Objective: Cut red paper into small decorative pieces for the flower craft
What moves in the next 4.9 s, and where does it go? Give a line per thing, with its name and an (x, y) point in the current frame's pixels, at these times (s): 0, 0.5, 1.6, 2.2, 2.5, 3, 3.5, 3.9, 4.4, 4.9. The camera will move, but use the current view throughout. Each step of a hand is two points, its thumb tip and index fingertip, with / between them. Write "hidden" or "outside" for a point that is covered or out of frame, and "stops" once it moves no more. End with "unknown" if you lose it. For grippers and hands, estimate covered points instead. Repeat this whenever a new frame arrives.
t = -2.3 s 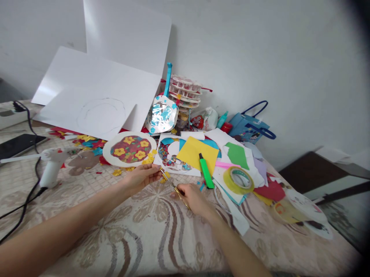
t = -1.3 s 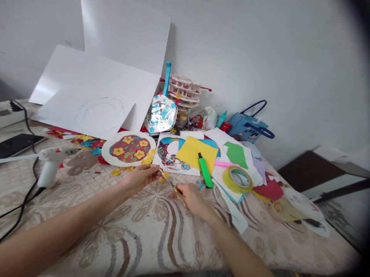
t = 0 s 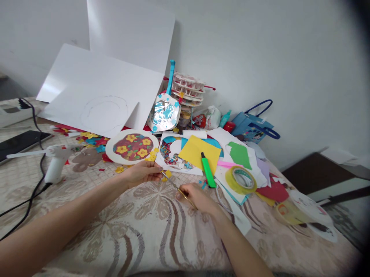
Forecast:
right hand: (177, 196)/(188, 201) (177, 197)/(188, 201) (176, 196)/(186, 202) (176, 197)/(186, 202) (176, 197)/(185, 202) (176, 198)/(185, 202) (177, 195)/(183, 201) (176, 194)/(182, 199) (180, 189)/(185, 191) (175, 192)/(184, 198)

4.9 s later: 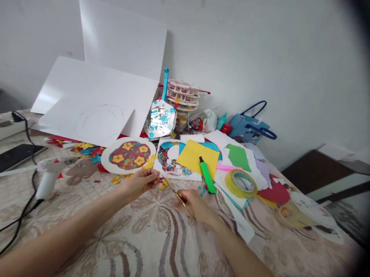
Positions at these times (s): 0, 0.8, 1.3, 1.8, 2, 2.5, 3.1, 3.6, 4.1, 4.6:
gold-handled scissors: (177, 196) (177, 197) (176, 197) (176, 197) (176, 197) (176, 195) (193, 177) (197, 181) stops
small yellow paper flower cutout: (160, 176) (160, 174) (160, 176) (160, 175) (160, 175) (160, 174) (164, 181) stops
left hand: (162, 174)/(158, 177) (162, 173)/(160, 176) (161, 172)/(159, 176) (161, 173)/(158, 176) (161, 173)/(159, 176) (160, 171)/(158, 175) (165, 178)/(161, 182) (167, 183)/(165, 183) (169, 185)/(167, 187) (169, 185)/(167, 188)
right hand: (174, 201)/(183, 207) (173, 201)/(181, 209) (172, 200)/(181, 208) (172, 200)/(181, 208) (171, 201)/(181, 209) (172, 199)/(179, 207) (192, 181)/(197, 182) (172, 182)/(172, 183) (170, 183)/(170, 186) (171, 182)/(170, 183)

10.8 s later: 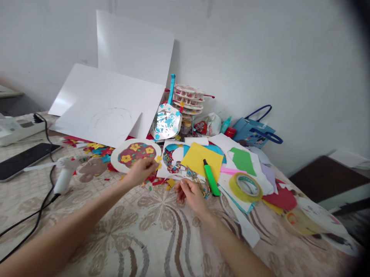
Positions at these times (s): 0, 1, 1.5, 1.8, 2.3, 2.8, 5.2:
left hand: (161, 166)/(156, 173) (160, 168)/(160, 160) (171, 183)/(172, 184) (171, 184)/(171, 184) (171, 186)/(171, 186) (174, 188)/(172, 194) unknown
right hand: (181, 180)/(177, 189) (176, 191)/(174, 194) (239, 177)/(237, 180) (270, 200)/(265, 201) (262, 195)/(258, 195) (244, 164)/(243, 167) (210, 134)/(210, 130)

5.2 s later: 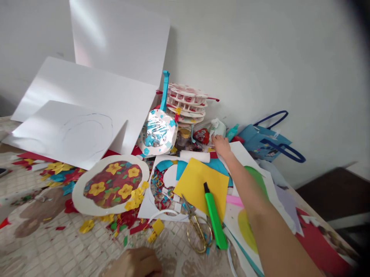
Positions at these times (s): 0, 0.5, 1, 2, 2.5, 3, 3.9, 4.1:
square red paper sheet: hidden hidden hidden (225, 138) (187, 216) (164, 233) outside outside
right hand: (212, 146)/(212, 140) (213, 151)/(212, 148) (211, 152)/(212, 150) (263, 138)/(265, 136) (230, 195)/(231, 191) (209, 205)/(208, 192) outside outside

